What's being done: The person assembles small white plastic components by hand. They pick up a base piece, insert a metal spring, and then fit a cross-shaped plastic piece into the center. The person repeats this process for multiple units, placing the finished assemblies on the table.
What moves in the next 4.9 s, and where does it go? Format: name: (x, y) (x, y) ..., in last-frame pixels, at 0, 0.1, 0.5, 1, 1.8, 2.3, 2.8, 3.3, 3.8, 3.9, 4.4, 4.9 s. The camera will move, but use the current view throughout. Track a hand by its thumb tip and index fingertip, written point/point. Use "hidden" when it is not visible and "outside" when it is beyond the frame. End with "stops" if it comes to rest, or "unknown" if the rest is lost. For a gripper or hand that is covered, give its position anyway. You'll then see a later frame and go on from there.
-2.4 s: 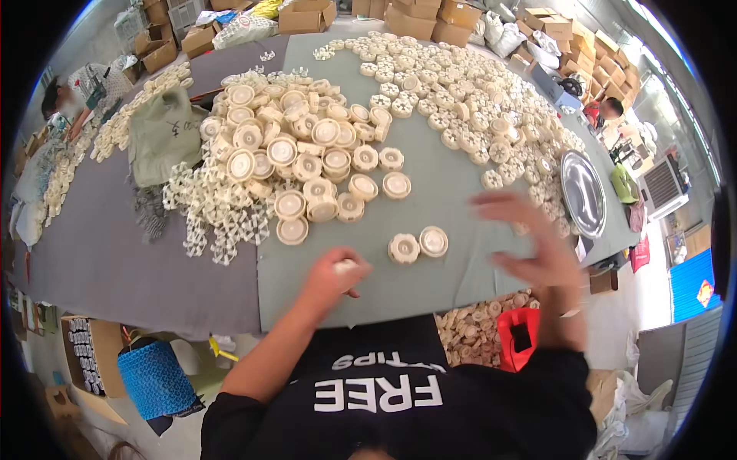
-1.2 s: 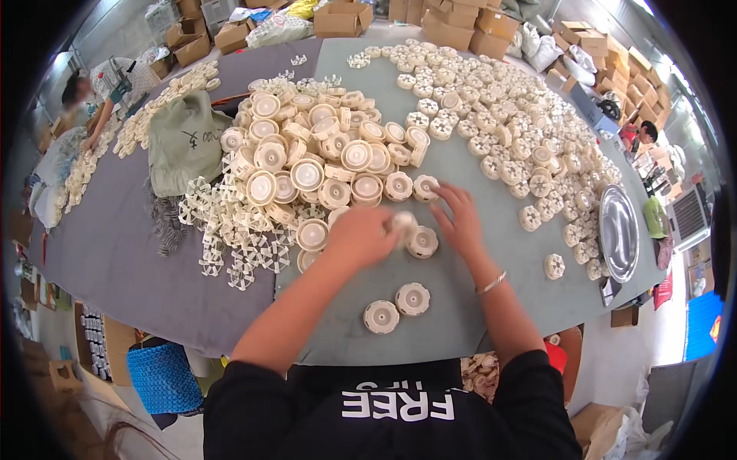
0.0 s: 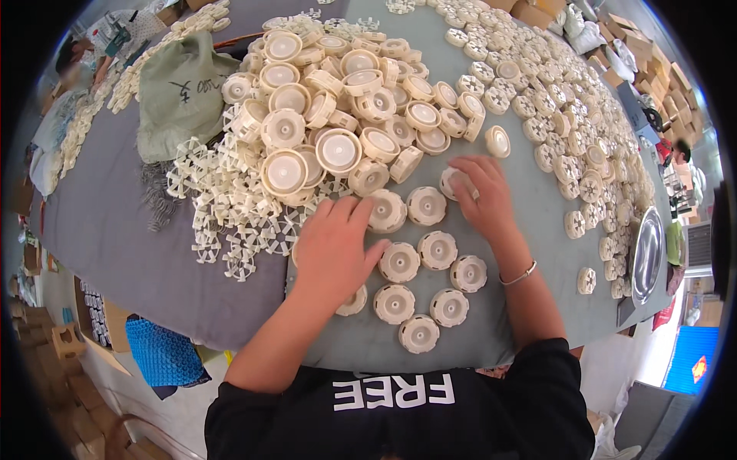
round white plastic base: hidden hidden (474, 201) (473, 236) (469, 248) stops
round white plastic base: hidden hidden (339, 228) (339, 228) (346, 238) (346, 245) (347, 252) stops
round white plastic base: hidden hidden (294, 308) (352, 295) stops
round white plastic base: hidden hidden hidden (273, 269) (260, 298) (267, 263) (315, 315) stops
round white plastic base: (449, 307) (449, 307) (449, 307) (449, 307) (449, 307) (449, 307) (480, 317) (520, 272) (493, 277) stops
round white plastic base: hidden hidden (306, 251) (306, 251) (306, 251) (292, 238) (375, 356) (480, 322) stops
round white plastic base: (394, 304) (394, 304) (394, 304) (394, 304) (394, 304) (394, 304) (394, 304) (444, 315) (441, 322) stops
left hand: (385, 246)/(374, 200) (391, 236)/(377, 190) (307, 323)/(283, 281) (304, 272)/(281, 242) (284, 293)/(269, 272) (292, 253)/(278, 232) (358, 327)/(398, 329) (445, 368)/(466, 327) (494, 264)/(511, 229) (473, 179)/(477, 144) (445, 174)/(458, 159) (447, 81)/(438, 59)
right hand: (447, 187)/(449, 162) (433, 207)/(430, 179) (493, 252)/(497, 224) (472, 226)/(473, 193) (369, 256)/(343, 235) (317, 247)/(295, 228) (491, 310)/(502, 295) (518, 269)/(516, 252) (488, 139)/(492, 114) (490, 141)/(496, 123) (469, 119)/(469, 94) (446, 139)/(444, 117)

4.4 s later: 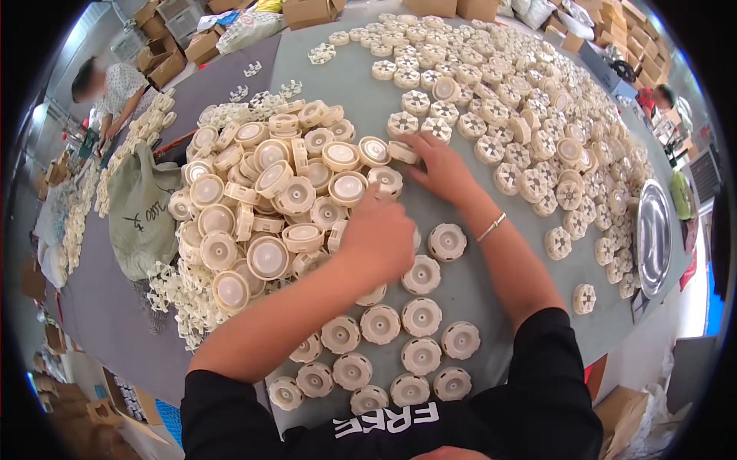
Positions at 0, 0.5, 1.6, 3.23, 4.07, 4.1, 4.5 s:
bunch of metal springs: hidden hidden hidden (159, 328) (216, 398) (216, 401) (244, 411)
round white plastic base: hidden hidden hidden (323, 273) (273, 347) (272, 345) (271, 355)
left hand: (395, 235)/(408, 212) (367, 136)/(353, 113) (332, 291)/(319, 265) (147, 316)/(146, 303) (201, 391)/(199, 377) (202, 393)/(199, 379) (260, 410)/(245, 396)
right hand: (411, 162)/(403, 135) (387, 197)/(382, 172) (365, 214)/(356, 182) (461, 306)/(458, 299) (290, 360)/(281, 353) (287, 361)/(279, 354) (331, 400)/(318, 387)

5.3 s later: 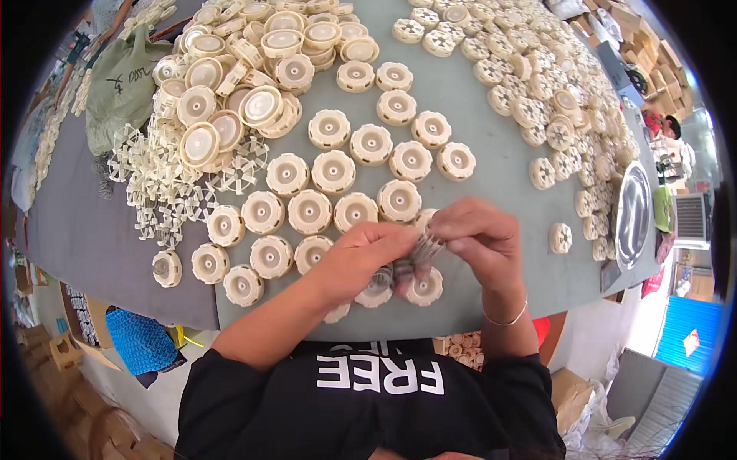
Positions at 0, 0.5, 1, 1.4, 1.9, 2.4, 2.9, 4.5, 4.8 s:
bunch of metal springs: (400, 267) (375, 256) (377, 244) (373, 236) (370, 248) (351, 227) (346, 224) (357, 218) (357, 212)
metal coil spring: hidden hidden hidden hidden (404, 226) (419, 159) (411, 159) stops
left hand: (413, 239)/(427, 258) (387, 220)/(403, 253) (391, 225)/(406, 212) (385, 219)/(395, 201) (387, 219)/(396, 223) (370, 197)/(382, 197) (338, 181)/(370, 186) (356, 186)/(372, 187) (365, 197)/(373, 187)
right hand: (444, 249)/(440, 225) (435, 260)/(442, 234) (455, 167)/(469, 155) (457, 164)/(467, 149) (416, 227)/(417, 221) (418, 168)/(423, 152) (422, 205)/(419, 180) (457, 136)/(456, 116) (448, 134)/(447, 110)

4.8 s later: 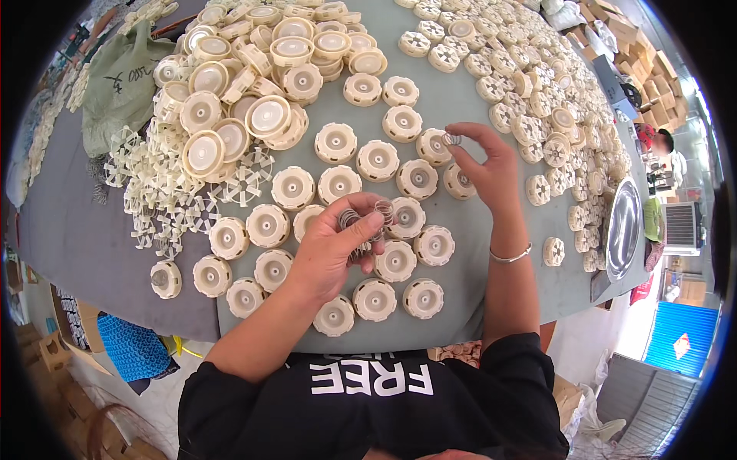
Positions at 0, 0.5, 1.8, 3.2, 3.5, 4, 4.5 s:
bunch of metal springs: (364, 229) (359, 229) (362, 207) (348, 215) (345, 210) (334, 210) (328, 183)
left hand: (373, 215)/(380, 204) (374, 210)/(382, 204) (351, 190)/(375, 189) (334, 181)/(361, 192) (327, 176)/(356, 181) (320, 175)/(348, 178) (331, 181)/(332, 160)
right hand: (451, 152)/(452, 128) (397, 218)/(390, 193) (383, 206)/(373, 177) (417, 161)/(412, 141) (390, 161)/(390, 155) (382, 150)/(385, 125) (357, 179)/(351, 164)

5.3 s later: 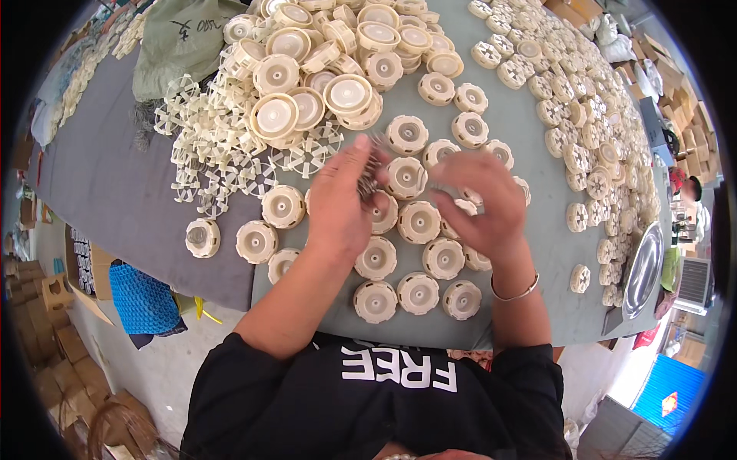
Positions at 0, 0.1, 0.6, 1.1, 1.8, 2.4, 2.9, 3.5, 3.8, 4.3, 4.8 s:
bunch of metal springs: (370, 172) (357, 164) (392, 191) (383, 203) (389, 294) (407, 323) (399, 353) (415, 352) (420, 340) (419, 333) (419, 309)
left hand: (358, 138)/(378, 142) (345, 134)/(364, 138) (401, 160)/(413, 167) (392, 182)/(403, 160) (405, 281)/(417, 254) (418, 335)/(422, 292) (405, 362)/(405, 355) (418, 358)/(408, 363) (420, 345)/(424, 344) (416, 311)/(416, 336) (417, 308)/(426, 304)
right hand: (436, 186)/(433, 176) (431, 179)/(432, 162) (427, 189)/(424, 164) (431, 227)/(441, 208) (449, 276)/(461, 257) (424, 334)/(427, 313) (425, 352)/(424, 351) (431, 351)/(443, 337) (434, 345)/(440, 327) (447, 337)/(449, 332) (478, 252)/(488, 234)

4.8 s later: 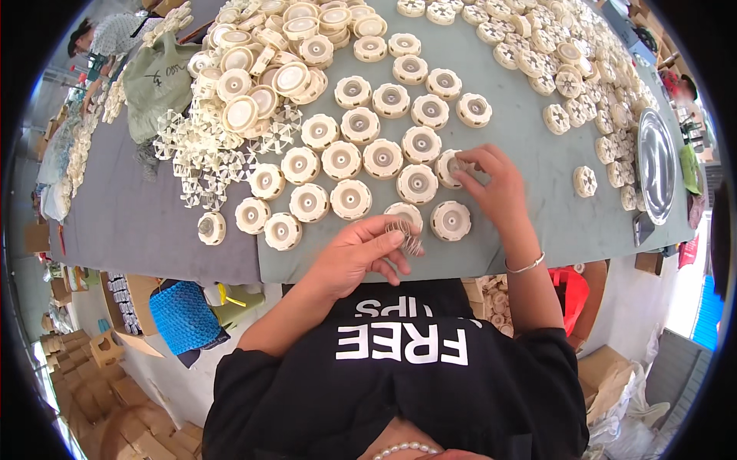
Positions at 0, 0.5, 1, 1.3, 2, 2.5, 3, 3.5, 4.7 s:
bunch of metal springs: (404, 237) (396, 218) (406, 255) (407, 259) (382, 271) (347, 252) hidden hidden hidden
metal coil spring: hidden hidden (420, 252) (452, 229) (457, 217) (457, 217) (457, 217) (457, 217) hidden
left hand: (399, 234)/(413, 232) (397, 224)/(404, 211) (413, 265)/(418, 243) (404, 251)/(414, 262) (393, 237)/(415, 254) (338, 246)/(361, 231) (316, 238)/(323, 225) (302, 245)/(305, 236) (228, 178)/(219, 169)
right hand: (458, 176)/(462, 156) (424, 248)/(428, 221) (429, 268)/(434, 242) (455, 246)/(459, 230) (413, 265)/(410, 239) (409, 236)/(409, 217) (381, 246)/(375, 238) (353, 261)/(346, 248) (392, 192)/(393, 181)

